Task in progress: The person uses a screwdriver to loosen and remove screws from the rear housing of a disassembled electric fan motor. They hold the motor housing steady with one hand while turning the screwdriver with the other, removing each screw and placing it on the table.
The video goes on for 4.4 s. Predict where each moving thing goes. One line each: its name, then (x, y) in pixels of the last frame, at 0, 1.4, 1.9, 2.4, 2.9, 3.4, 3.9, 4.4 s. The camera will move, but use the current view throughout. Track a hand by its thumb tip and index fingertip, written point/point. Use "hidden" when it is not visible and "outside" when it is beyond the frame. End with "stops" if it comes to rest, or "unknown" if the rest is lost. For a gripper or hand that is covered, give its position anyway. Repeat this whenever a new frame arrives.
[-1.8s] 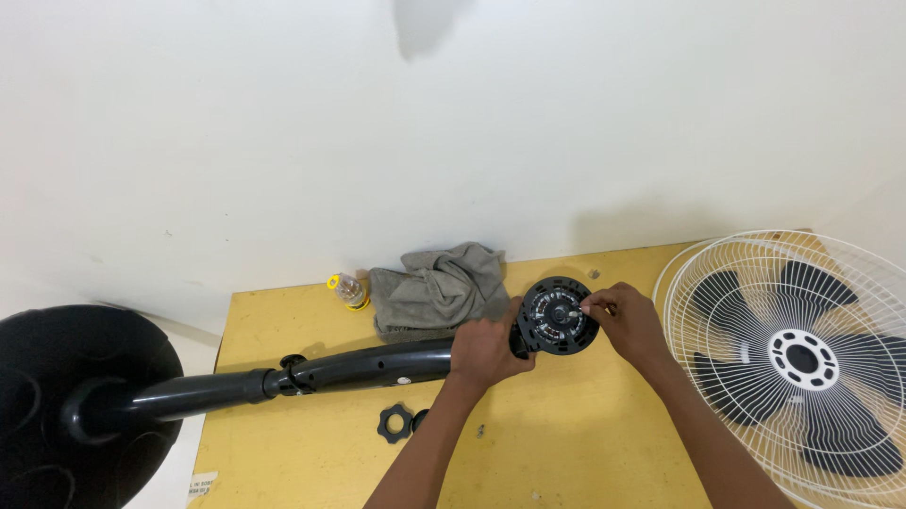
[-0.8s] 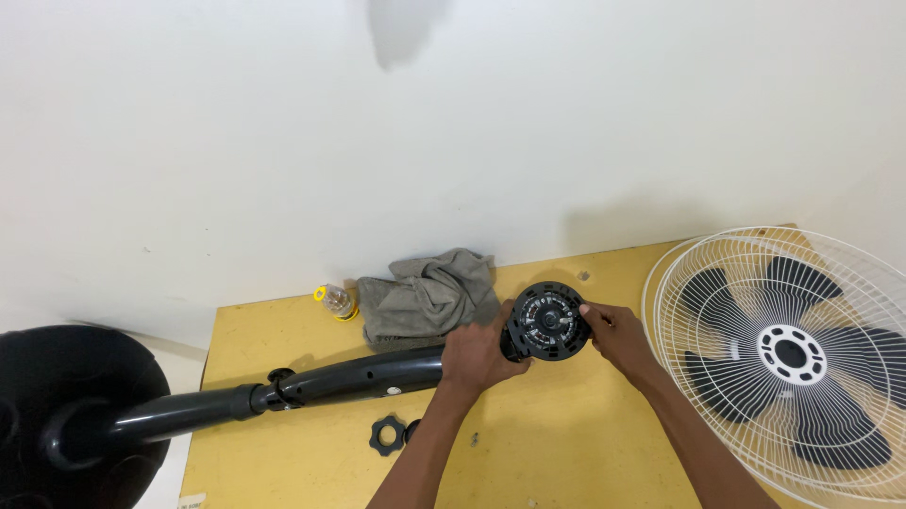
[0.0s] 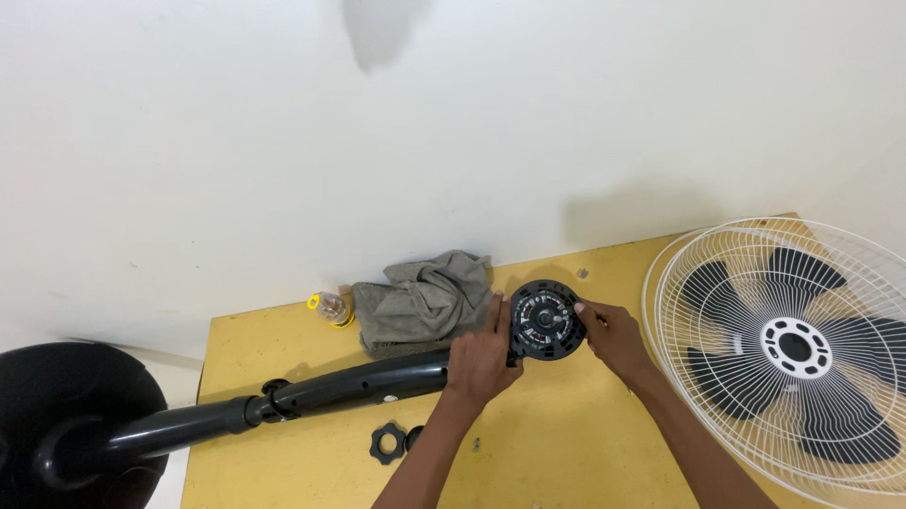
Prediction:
orange and black screwdriver: hidden (601, 291) (580, 285) (573, 292) (559, 285) (554, 288) (556, 285) (565, 289)
right hand: (577, 305)/(571, 314) (603, 286)/(603, 264) (574, 287)/(571, 274) (560, 303)/(569, 287) (562, 284)/(544, 253) (555, 290)/(535, 253) (544, 289)/(551, 265) (556, 294)/(565, 278)

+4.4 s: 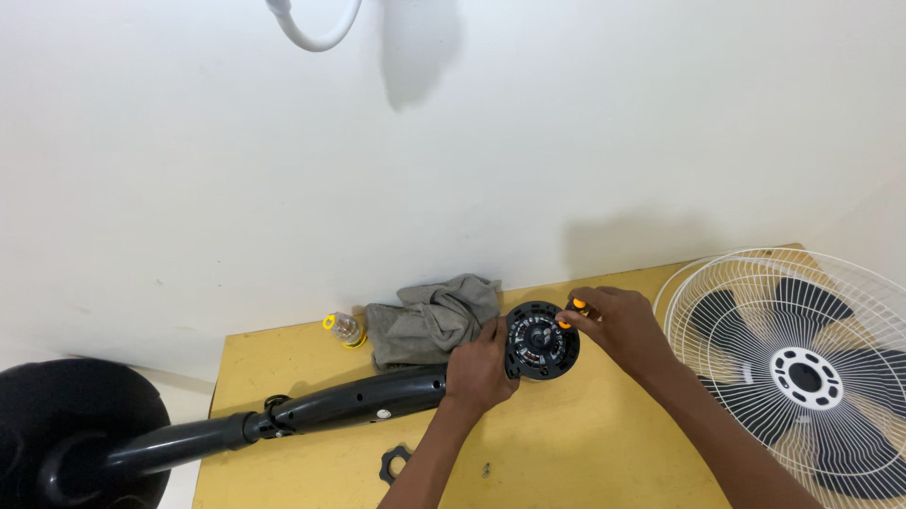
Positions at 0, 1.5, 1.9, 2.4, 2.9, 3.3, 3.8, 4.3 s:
orange and black screwdriver: (571, 314) (557, 318) (551, 313) (566, 318) (567, 318) (573, 323) (568, 316) (554, 317)
left hand: (511, 375)/(501, 318) (509, 376)/(499, 318) (511, 376)/(502, 319) (516, 377)/(504, 322) (515, 376)/(506, 324) (526, 385)/(502, 324) (513, 380)/(501, 324) (515, 377)/(506, 324)
right hand: (561, 318)/(570, 303) (557, 317)/(544, 290) (544, 318)/(554, 302) (560, 313)/(555, 293) (564, 318)/(561, 307) (562, 324)/(572, 315) (560, 317)/(568, 291) (552, 323)/(547, 310)

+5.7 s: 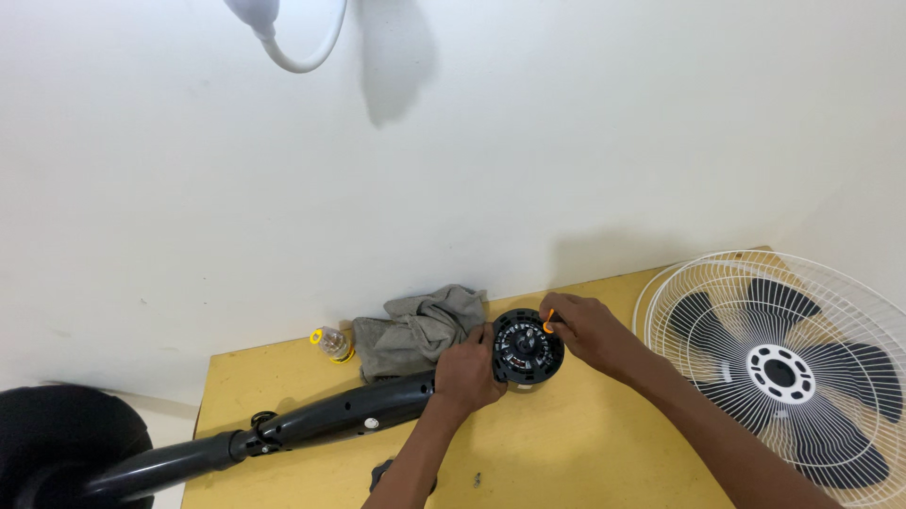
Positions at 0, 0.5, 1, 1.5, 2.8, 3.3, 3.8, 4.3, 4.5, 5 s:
orange and black screwdriver: (548, 322) (606, 303) (584, 372) (584, 375) (495, 445) (493, 446) (528, 396) (590, 345) (574, 342) (579, 341)
small silver screw: (477, 478) (477, 478) (477, 478) (477, 478) (482, 462) (495, 432) (509, 401) (553, 335) (543, 344) (546, 349)
left hand: (501, 381)/(490, 329) (499, 382)/(486, 327) (480, 375)/(476, 325) (509, 388)/(483, 322) (483, 383)/(458, 342) (486, 379)/(459, 338) (484, 378)/(461, 340) (515, 373)/(469, 323) (513, 372)/(475, 329) (511, 386)/(488, 325)
right hand: (550, 324)/(548, 314) (585, 298)/(585, 295) (555, 341)/(552, 339) (556, 343)/(554, 340) (490, 457)/(487, 453) (488, 453)/(487, 453) (515, 401)/(507, 391) (555, 336)/(559, 333) (544, 340)/(549, 338) (556, 339)/(553, 335)

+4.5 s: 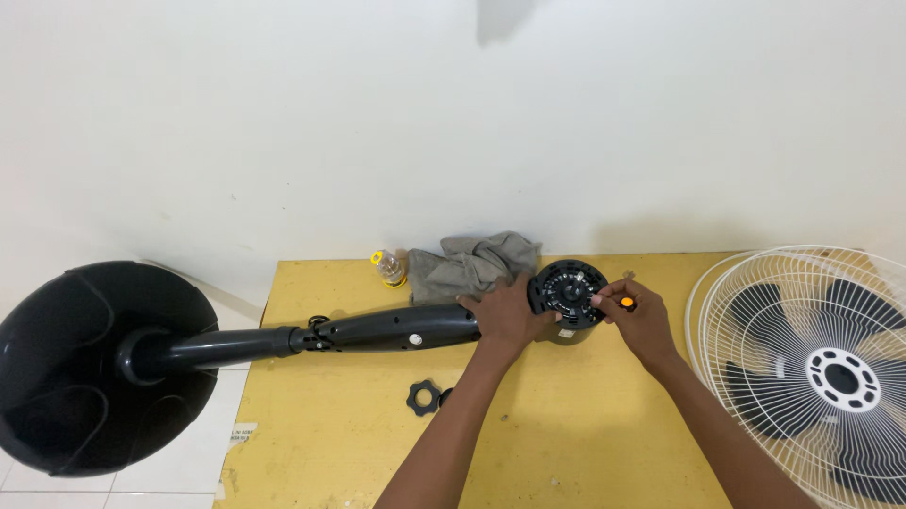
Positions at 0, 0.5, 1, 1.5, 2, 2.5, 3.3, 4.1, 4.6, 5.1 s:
orange and black screwdriver: (626, 305) (630, 306) (628, 275) (594, 282) (620, 328) (615, 327) (623, 355) (614, 355) (619, 352) (611, 353)
small silver screw: (595, 300) (597, 306) (587, 270) (564, 290) (587, 328) (577, 331) hidden hidden hidden hidden
left hand: (558, 324)/(525, 279) (553, 337)/(541, 275) (553, 333)/(540, 281) (554, 341)/(541, 285) (547, 337)/(541, 284) (546, 339)/(541, 284) (530, 350)/(508, 316) (546, 344)/(530, 278) (537, 336)/(527, 279) (549, 342)/(532, 273)
right hand: (595, 298)/(600, 298) (607, 300)/(604, 296) (590, 273)/(595, 270) (567, 291)/(573, 284) (591, 331)/(595, 325) (584, 335)/(590, 328) (597, 315)/(591, 295) stops

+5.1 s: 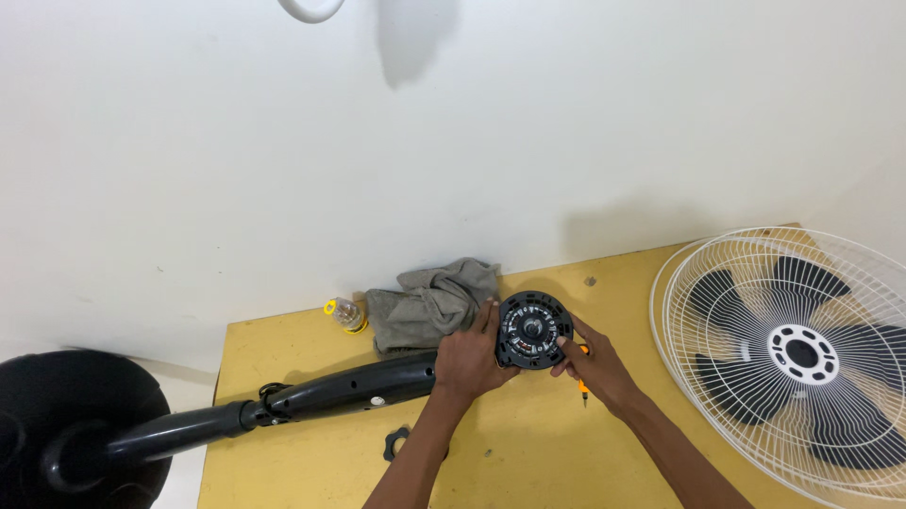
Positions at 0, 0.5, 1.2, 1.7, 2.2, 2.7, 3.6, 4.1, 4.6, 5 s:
orange and black screwdriver: (583, 376) (588, 374) (564, 316) (556, 327) stops
right hand: (560, 338)/(556, 312) (556, 342)/(559, 312) (559, 317)/(556, 306) (551, 329)/(550, 320) (549, 328)/(549, 321) (550, 340)/(548, 328) (538, 339)/(558, 320) (544, 335)/(556, 316) stops

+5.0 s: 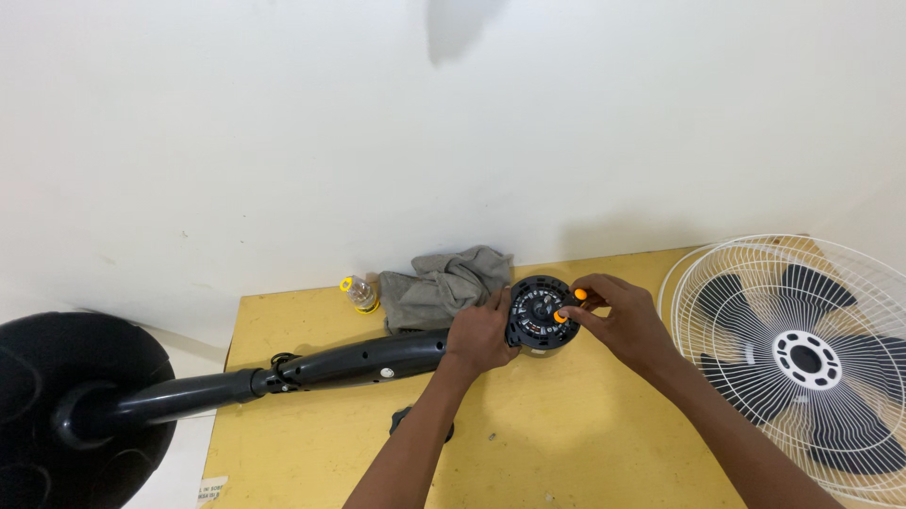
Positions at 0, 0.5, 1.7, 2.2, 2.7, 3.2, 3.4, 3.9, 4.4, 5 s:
right hand: (564, 312)/(574, 291) (563, 315)/(573, 298) (552, 322)/(559, 300) (563, 313)/(548, 283) (550, 311)/(564, 298) (564, 311)/(555, 290) (558, 310)/(565, 296) (548, 312)/(577, 311) (562, 314)/(557, 288) (554, 316)/(552, 295)

